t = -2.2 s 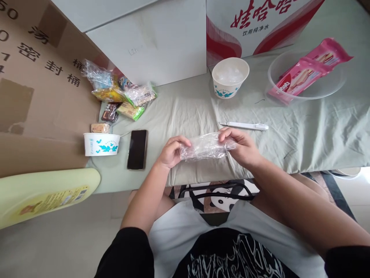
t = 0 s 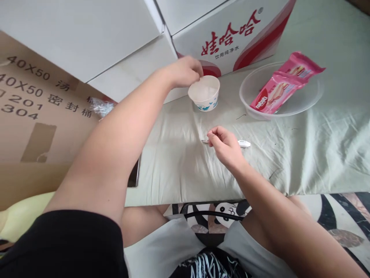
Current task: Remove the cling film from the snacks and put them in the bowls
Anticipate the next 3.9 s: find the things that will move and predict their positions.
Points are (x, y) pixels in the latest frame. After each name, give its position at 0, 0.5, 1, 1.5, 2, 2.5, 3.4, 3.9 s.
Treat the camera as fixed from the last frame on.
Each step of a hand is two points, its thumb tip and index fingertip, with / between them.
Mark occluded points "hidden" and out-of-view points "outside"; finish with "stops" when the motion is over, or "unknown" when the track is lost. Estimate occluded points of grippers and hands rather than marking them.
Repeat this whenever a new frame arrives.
white utility knife: (227, 143) (227, 143) (227, 143) (213, 150) (184, 159) (212, 146) (216, 151) (216, 151)
green-edged snack bar packet: hidden (131, 136) (148, 143) (170, 153) (172, 154) (168, 151) (181, 158) (185, 162)
clear cling film wrap of the green-edged snack: hidden (131, 136) (147, 144) (168, 154) (169, 155) (165, 152) (176, 159) (178, 184)
left hand: (192, 85)/(199, 85) (138, 141)/(130, 136) unknown
right hand: (209, 135)/(209, 140) (202, 151)/(204, 152) (204, 152)/(205, 151) (204, 153)/(205, 150) (181, 161)/(181, 158) (204, 149)/(203, 142) (198, 159)/(192, 152) (199, 186)/(201, 184)

